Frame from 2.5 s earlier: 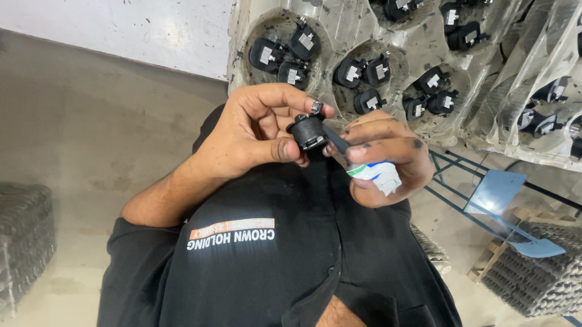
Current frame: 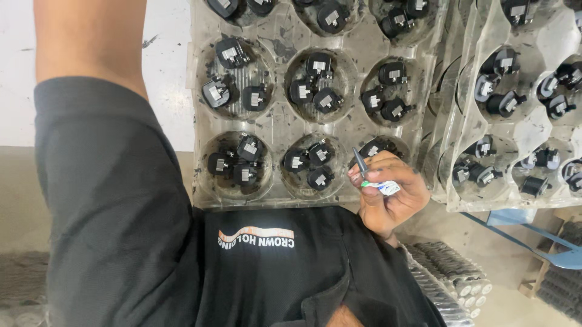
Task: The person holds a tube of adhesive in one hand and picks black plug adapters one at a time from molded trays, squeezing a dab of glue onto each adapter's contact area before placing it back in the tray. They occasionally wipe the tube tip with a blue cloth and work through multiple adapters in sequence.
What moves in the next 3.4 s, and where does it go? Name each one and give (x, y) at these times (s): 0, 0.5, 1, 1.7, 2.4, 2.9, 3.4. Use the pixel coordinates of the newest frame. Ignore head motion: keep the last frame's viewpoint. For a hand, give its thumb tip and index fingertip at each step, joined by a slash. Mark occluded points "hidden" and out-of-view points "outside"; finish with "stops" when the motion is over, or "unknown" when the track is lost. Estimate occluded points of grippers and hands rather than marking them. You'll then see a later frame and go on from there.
adhesive tube with dark nozzle: (376, 184) (375, 188) (359, 191) (318, 236) (315, 246) (310, 249) (310, 252)
black plug adapter: hidden hidden hidden (267, 192) (273, 200) (266, 201) (269, 218)
right hand: (367, 179)/(375, 174) (365, 186)/(373, 177) (340, 184)/(357, 179) (308, 227)/(307, 223) (307, 240)/(305, 235) (299, 237)/(302, 239) (284, 234)/(302, 232)

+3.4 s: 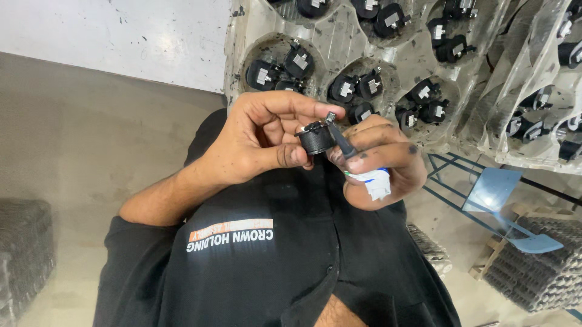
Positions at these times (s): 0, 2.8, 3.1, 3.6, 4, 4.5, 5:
adhesive tube with dark nozzle: (366, 174) (506, 169) (494, 167) (449, 159) (453, 140) (433, 156) (423, 172)
black plug adapter: hidden hidden hidden hidden hidden (389, 104) (391, 116)
right hand: (336, 154)/(358, 152) (497, 164)/(504, 159) (483, 157)/(492, 153) (426, 154)/(448, 145) (435, 144)/(465, 127) (417, 149)/(438, 139) (402, 179)/(424, 157)

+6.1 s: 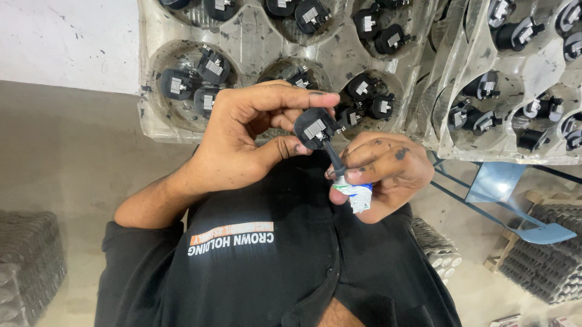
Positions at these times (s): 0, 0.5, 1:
adhesive tube with dark nozzle: (349, 188) (345, 192) (371, 169)
left hand: (301, 140)/(317, 104) (307, 146)/(327, 99) (298, 144)/(319, 117)
right hand: (319, 190)/(357, 175) (321, 196)/(353, 180) (363, 171)/(370, 156)

